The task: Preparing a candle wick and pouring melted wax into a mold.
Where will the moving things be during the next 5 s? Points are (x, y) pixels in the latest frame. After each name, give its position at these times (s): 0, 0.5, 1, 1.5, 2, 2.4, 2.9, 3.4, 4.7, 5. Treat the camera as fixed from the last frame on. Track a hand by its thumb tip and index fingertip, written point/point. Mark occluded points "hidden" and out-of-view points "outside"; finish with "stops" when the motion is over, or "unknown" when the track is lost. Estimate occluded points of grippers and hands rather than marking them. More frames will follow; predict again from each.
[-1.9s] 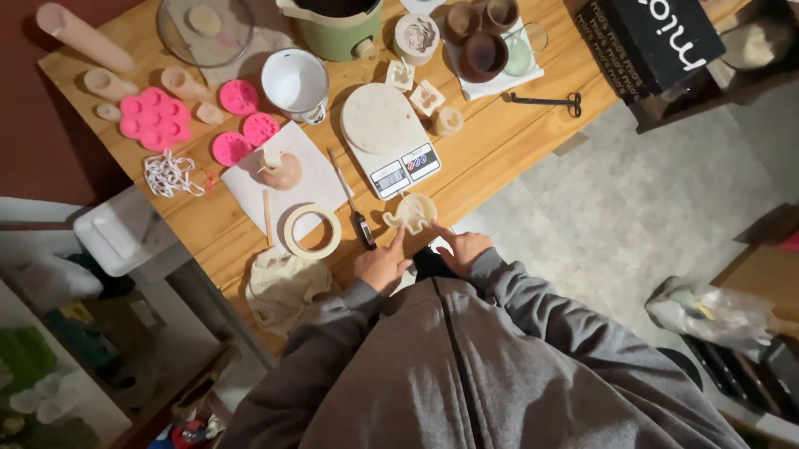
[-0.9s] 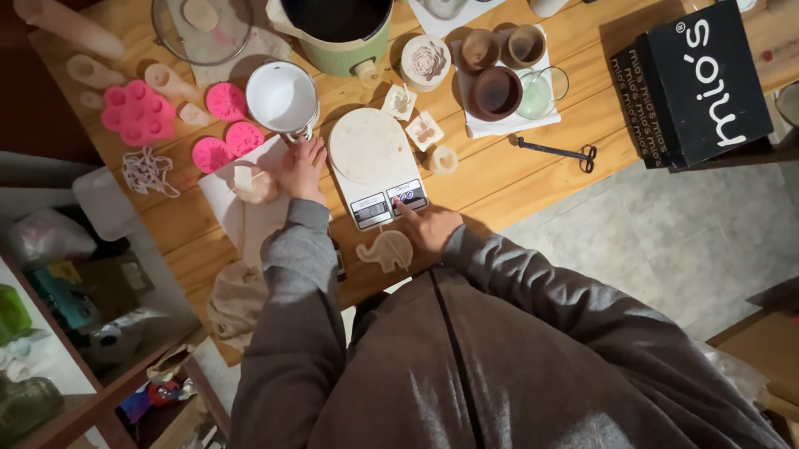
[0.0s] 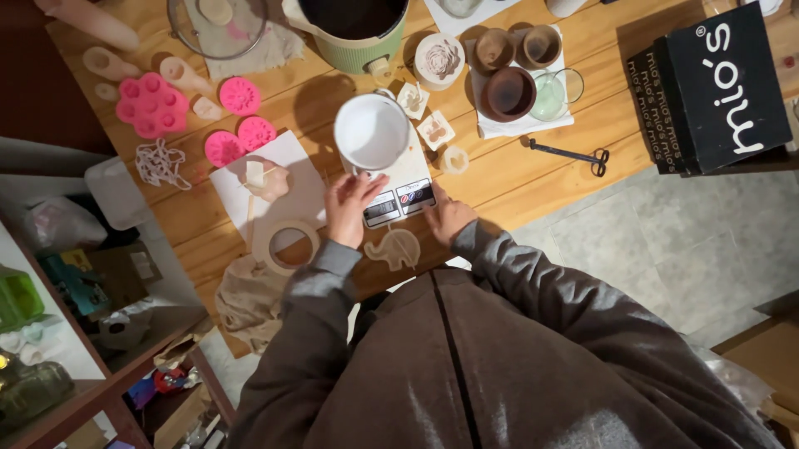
small round translucent mold: (454, 160) (454, 160) (454, 160) (454, 160) (454, 160) (454, 160) (454, 160) (520, 160) (552, 159) (552, 159)
square cream silicone mold: (412, 100) (412, 100) (412, 100) (412, 100) (412, 100) (412, 100) (412, 100) (412, 100) (403, 100) (445, 144)
left hand: (361, 171)/(362, 173) (354, 197)/(343, 188) (359, 228)/(344, 204) (355, 246)/(338, 213) (354, 250)/(340, 216) (355, 249)/(341, 216) (380, 236)/(377, 215) (435, 147)/(436, 155) (424, 276)/(425, 271) (365, 306)/(378, 299)
right hand: (424, 211)/(434, 183) (424, 207)/(428, 180) (422, 203)/(420, 174) (418, 213)/(404, 188) (419, 210)/(405, 184) (418, 208)/(405, 185) (443, 183)/(459, 167) (513, 171)/(533, 150) (403, 130)/(407, 115) (448, 166)/(450, 159)

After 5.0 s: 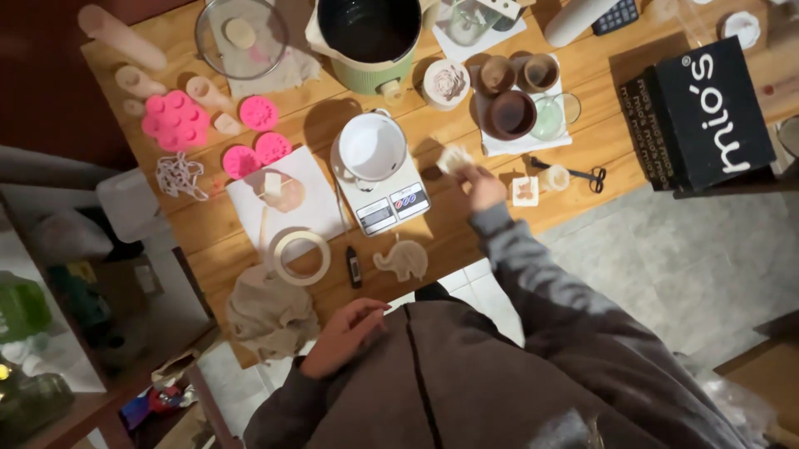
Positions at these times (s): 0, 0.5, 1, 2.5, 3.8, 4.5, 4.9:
green electric melting pot: (370, 35) (370, 35) (370, 35) (370, 35) (370, 35) (370, 10) (379, 37)
square cream silicone mold: (456, 162) (478, 218) stops
left hand: (378, 314)/(390, 308) (357, 326)/(347, 345) (352, 336)/(339, 357) (383, 288)/(380, 310) (359, 296)/(366, 312) stops
right hand: (456, 183)/(458, 176) (486, 255)/(497, 237) (467, 276)/(475, 265) (476, 90)/(471, 88) outside/(420, 9) outside outside

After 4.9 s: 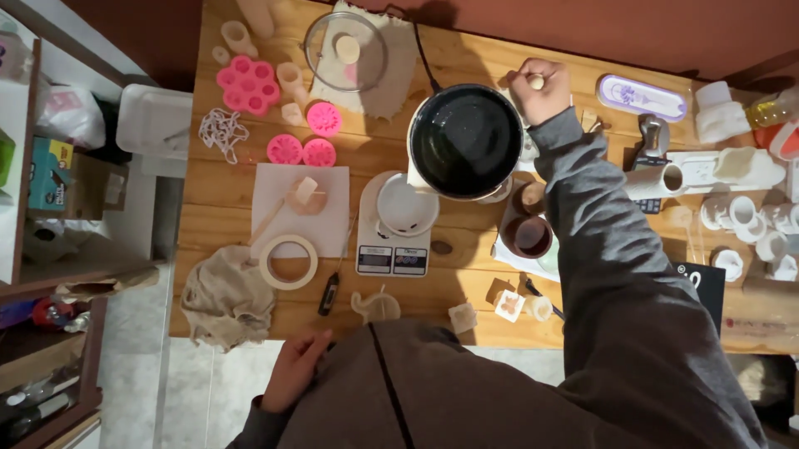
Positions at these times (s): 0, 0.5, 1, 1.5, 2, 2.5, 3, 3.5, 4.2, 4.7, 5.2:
green electric melting pot: (466, 141) (460, 159) (462, 162) (460, 165) (460, 164) (459, 164) (454, 165) (453, 166) (450, 165) (445, 168) (442, 170)
left hand: (325, 336)/(326, 358) (322, 340)/(320, 363) (320, 345)/(317, 369) stops
right hand: (515, 76)/(515, 89) (507, 98)/(510, 108) (506, 104)/(514, 114) (499, 113)/(508, 124) (495, 115)/(507, 129) (489, 121)/(498, 133) (480, 128)/(489, 136) (477, 131)/(485, 141) (463, 147)/(468, 152) (446, 173)/(455, 182) (420, 209)/(441, 215)

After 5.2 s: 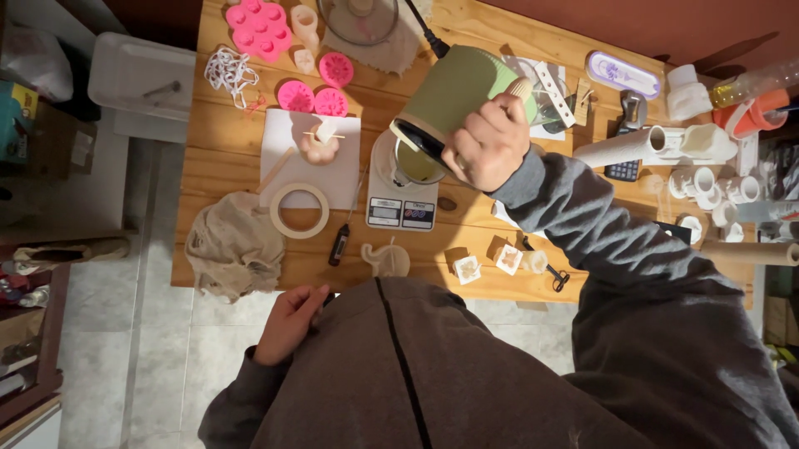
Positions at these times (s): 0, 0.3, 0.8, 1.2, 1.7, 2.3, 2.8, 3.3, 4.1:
green electric melting pot: (458, 105) (460, 104) (458, 103) (458, 104) (460, 104) (462, 108) (465, 108) (485, 112) (490, 111)
left hand: (326, 286)/(317, 315) (326, 286)/(317, 315) (326, 288)/(317, 316) (327, 289)/(319, 317) (325, 292)/(318, 318) (323, 296)/(323, 318) (325, 293)/(320, 319) (322, 294)/(318, 320) (289, 272)/(296, 275)
right hand: (444, 132)/(461, 142) (447, 130)/(465, 142) (446, 132)/(466, 140) (447, 131)/(466, 140) (455, 128)/(470, 139) (454, 131)/(465, 141) (458, 130)/(473, 142) (540, 57)/(546, 67) (551, 52)/(552, 64)

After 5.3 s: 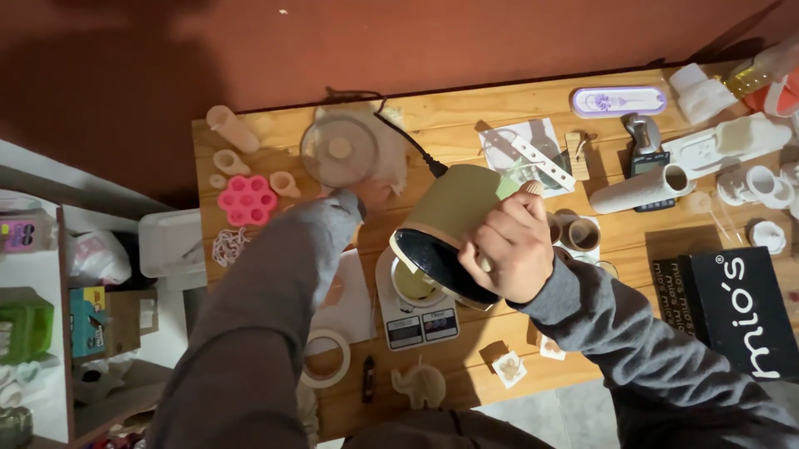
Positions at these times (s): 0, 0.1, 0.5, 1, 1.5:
glass lid with knob: (340, 150) (347, 151) (360, 169) (366, 176) (368, 179)
stained off-white cloth: (365, 152) (371, 158) (387, 187) (393, 199) (393, 199)
left hand: (407, 205)/(404, 181) (407, 219)/(408, 194) (380, 236)/(385, 228) (358, 221)/(359, 199) (381, 178)/(380, 172)

